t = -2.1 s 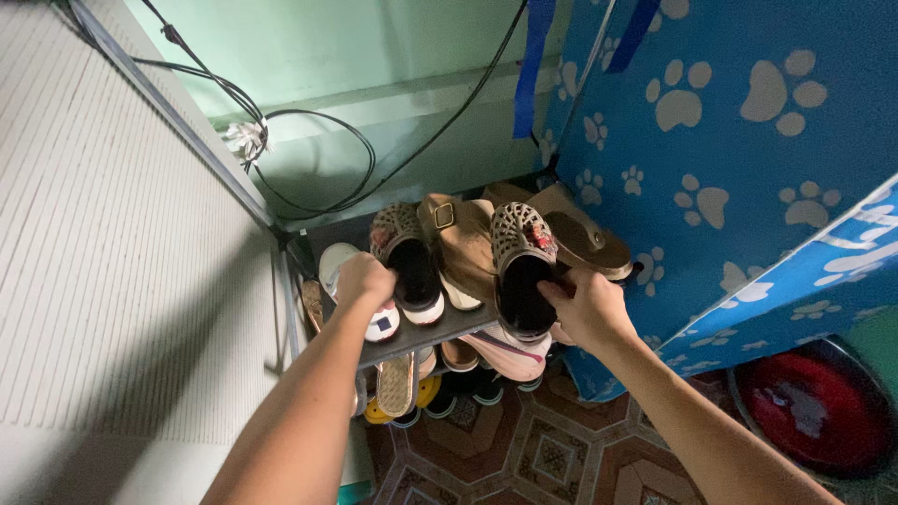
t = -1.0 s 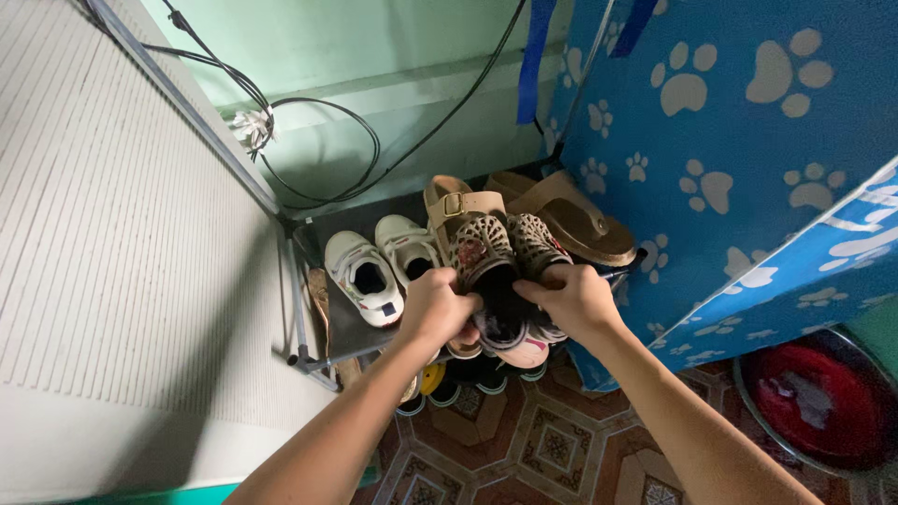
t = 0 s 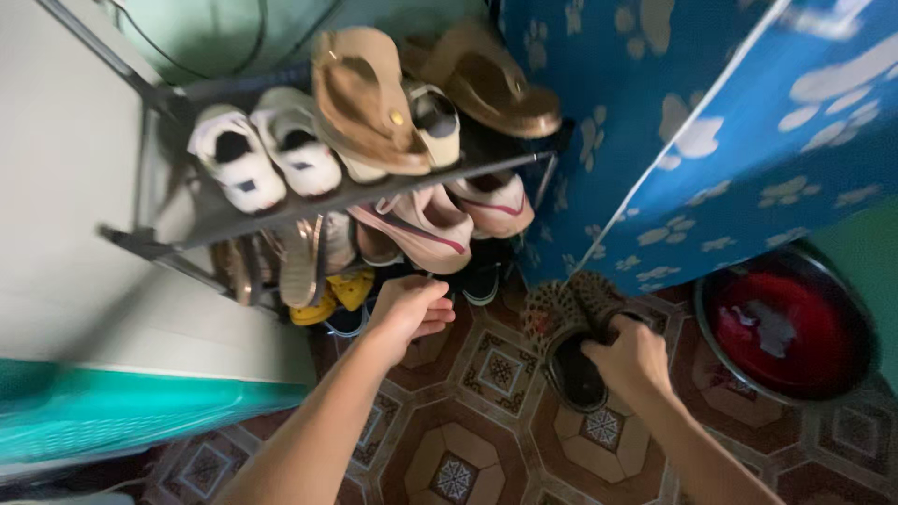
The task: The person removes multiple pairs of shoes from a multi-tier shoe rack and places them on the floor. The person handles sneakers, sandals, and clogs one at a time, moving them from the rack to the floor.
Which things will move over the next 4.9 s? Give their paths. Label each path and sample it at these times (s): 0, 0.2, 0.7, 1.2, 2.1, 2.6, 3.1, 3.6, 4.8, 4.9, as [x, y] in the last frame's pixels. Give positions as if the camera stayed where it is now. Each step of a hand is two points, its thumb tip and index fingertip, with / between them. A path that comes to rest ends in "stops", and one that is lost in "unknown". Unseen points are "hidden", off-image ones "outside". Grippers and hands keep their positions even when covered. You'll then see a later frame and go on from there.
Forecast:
perforated brown clog: [564, 348] [538, 363] [524, 355] [536, 376] stops
perforated brown clog: [603, 311] [550, 343] [530, 349] [560, 356] stops
white velcro sneaker: [236, 159] [236, 159] [236, 159] [236, 159] [236, 159] [236, 159] [209, 148] [215, 156] [208, 206] [203, 203]
white velcro sneaker: [296, 142] [296, 142] [296, 142] [296, 142] [296, 142] [296, 142] [296, 142] [296, 142] [296, 188] [296, 185]
left hand: [442, 282]/[444, 287] [440, 303]/[441, 307] [429, 317]/[435, 317] [433, 315]/[435, 318] [272, 180]/[280, 187] [260, 203]/[253, 164] [274, 208]/[265, 135] [247, 218]/[242, 203] [259, 272]/[256, 280] [252, 268]/[254, 278]
right hand: [586, 343]/[611, 327] [568, 369]/[592, 352] [554, 355]/[567, 353] [554, 363]/[563, 366] [468, 170]/[483, 161] [386, 181]/[401, 162] [377, 205]/[386, 199] [293, 193]/[285, 134] [278, 243]/[308, 237] [259, 255]/[310, 220]

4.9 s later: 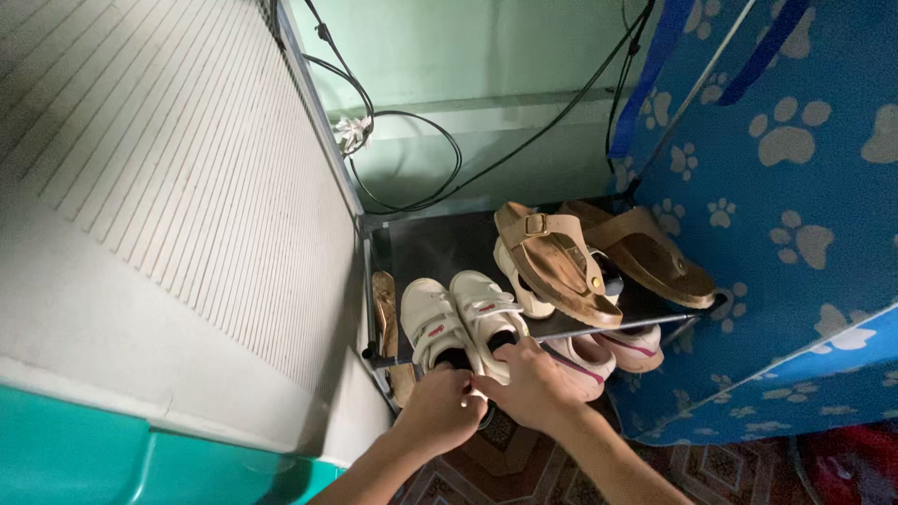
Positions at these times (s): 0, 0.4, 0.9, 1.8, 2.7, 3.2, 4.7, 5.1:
perforated brown clog: outside outside outside outside outside outside [683, 483] outside
perforated brown clog: outside outside outside outside outside outside [713, 490] outside
white velcro sneaker: [436, 334] [439, 334] [440, 332] [536, 465] outside [601, 499] [672, 484] [672, 484]
white velcro sneaker: [488, 318] [491, 320] [490, 315] [475, 390] outside outside [627, 485] [627, 485]
left hand: [476, 395]/[470, 401] [466, 369]/[464, 358] [456, 353]/[466, 330] [556, 404]/[545, 385] [606, 479]/[593, 473] [586, 458]/[576, 463] [621, 442]/[613, 452] [576, 413]/[562, 402]
right hand: [475, 381]/[503, 352] [485, 378]/[499, 355] [493, 378]/[499, 368] [582, 400]/[574, 357] [682, 486]/[676, 474] [679, 493]/outside [673, 503]/[687, 490] [663, 483]/[667, 455]

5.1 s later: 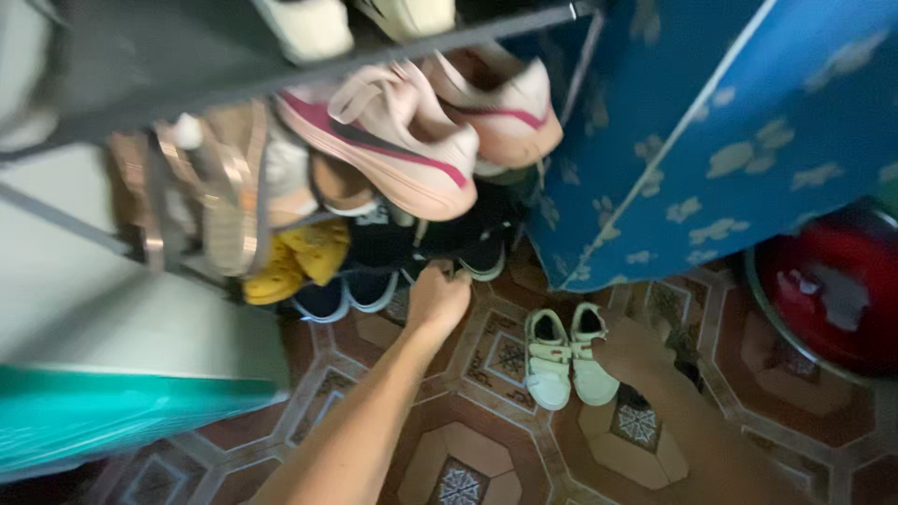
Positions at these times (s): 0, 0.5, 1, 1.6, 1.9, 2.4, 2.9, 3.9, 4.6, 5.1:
perforated brown clog: [632, 344] [648, 360] stops
left hand: [465, 268]/[451, 262] [295, 196]/[299, 190] outside outside outside outside outside [254, 3]/outside outside outside
right hand: [593, 336]/[597, 304] [534, 233]/[534, 212] [271, 1]/[294, 19] outside outside outside outside outside outside outside

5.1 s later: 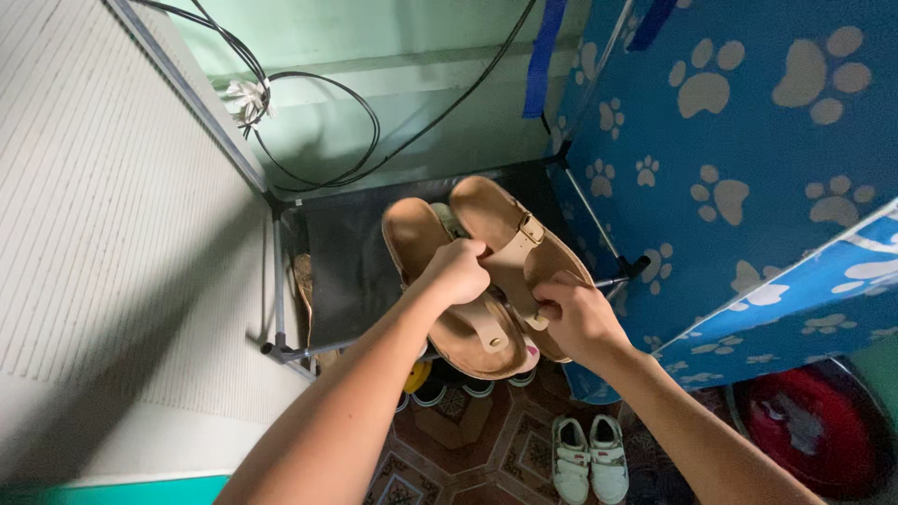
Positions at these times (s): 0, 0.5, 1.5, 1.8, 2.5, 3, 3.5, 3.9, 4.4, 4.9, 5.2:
tan buckle thong sandal: [452, 292] [543, 360] [531, 475] [471, 476] [396, 502] [367, 492] hidden hidden hidden hidden hidden
tan buckle thong sandal: [519, 260] [558, 277] [458, 444] [412, 466] outside outside hidden hidden hidden hidden hidden
cream sneaker with black stripes: [443, 230] [443, 230] [443, 230] [443, 230] [443, 230] [443, 230] [443, 230] [443, 230] [458, 233] [437, 243] [451, 269]
cream sneaker with black stripes: [506, 240] [506, 240] [506, 240] [506, 240] [506, 240] [506, 240] [506, 240] [506, 240] [517, 228] [507, 247] [505, 276]
left hand: [474, 275]/[485, 260] [545, 293]/[544, 286] [481, 464]/[474, 461] [435, 470]/[432, 469] [368, 492]/[368, 490] [394, 414]/[392, 408] [405, 285]/[400, 277] [450, 287]/[442, 261] [484, 292]/[471, 251] [464, 262]/[449, 263] [480, 303]/[464, 301]
right hand: [548, 308]/[537, 297] [620, 306]/[610, 284] [573, 410]/[569, 404] [529, 425]/[530, 420] [506, 442]/[505, 436] [493, 402]/[490, 398] [518, 298]/[513, 295] [531, 290]/[535, 239] [540, 280]/[530, 251] [519, 258]/[520, 243] [517, 311]/[509, 291]

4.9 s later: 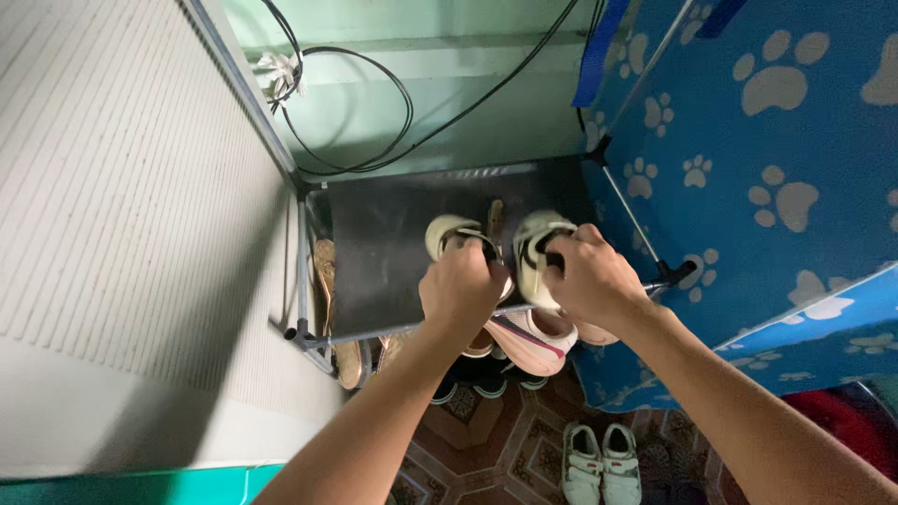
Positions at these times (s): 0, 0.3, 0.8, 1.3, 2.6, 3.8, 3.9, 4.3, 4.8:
cream sneaker with black stripes: [463, 245] [478, 274] [480, 275] [492, 275] [501, 242] stops
cream sneaker with black stripes: [542, 255] [538, 286] [542, 300] [551, 311] [521, 299] stops
left hand: [493, 268]/[477, 268] [510, 314]/[491, 310] [532, 301]/[491, 306] [517, 327]/[495, 318] [477, 324]/[471, 288] [472, 311]/[496, 272] [472, 311]/[491, 272] [473, 317]/[482, 270] [470, 310]/[483, 263]
right hand: [553, 268]/[553, 252] [548, 324]/[538, 301] [540, 356]/[540, 332] [536, 327]/[545, 315] [534, 254]/[542, 225] [520, 258]/[523, 238] [531, 247]/[533, 243] [514, 333]/[514, 335] [496, 326]/[493, 332]

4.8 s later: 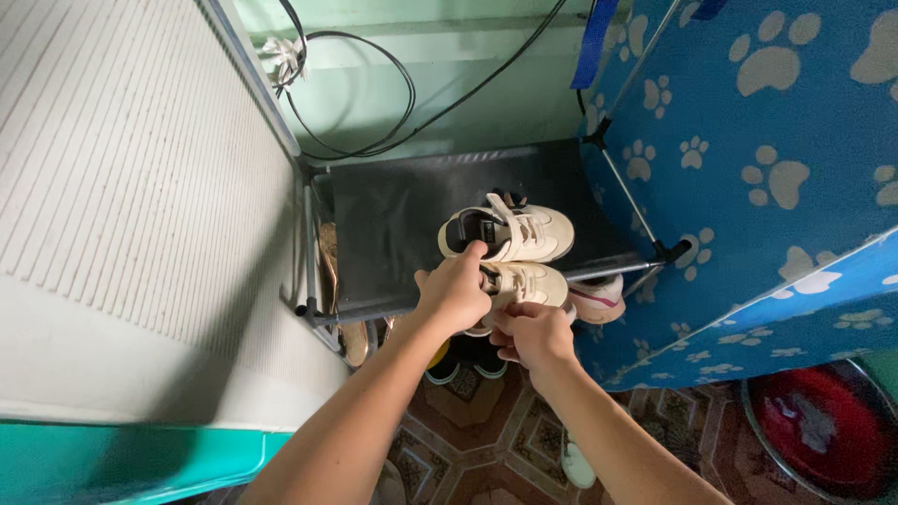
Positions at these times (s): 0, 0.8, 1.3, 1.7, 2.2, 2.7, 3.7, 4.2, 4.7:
cream sneaker with black stripes: [507, 233] [525, 247] [643, 352] [680, 424] [671, 407] [692, 496] [625, 499] outside outside
cream sneaker with black stripes: [519, 289] [562, 323] [675, 449] [701, 495] [709, 504] outside [580, 498] outside outside
left hand: [471, 295]/[485, 249] [502, 315]/[524, 270] [586, 381]/[588, 320] [595, 422]/[603, 334] [620, 432]/[611, 351] [529, 443]/[524, 406] [458, 417]/[448, 391] [468, 407]/[454, 382] [464, 345]/[459, 322]
right hand: [497, 311]/[494, 317] [562, 266]/[519, 234] [623, 404]/[582, 353] [605, 435]/[590, 393] [605, 432]/[588, 403] [631, 479]/[635, 442] [602, 490]/[608, 480] [604, 467]/[605, 451] [578, 415]/[575, 378]

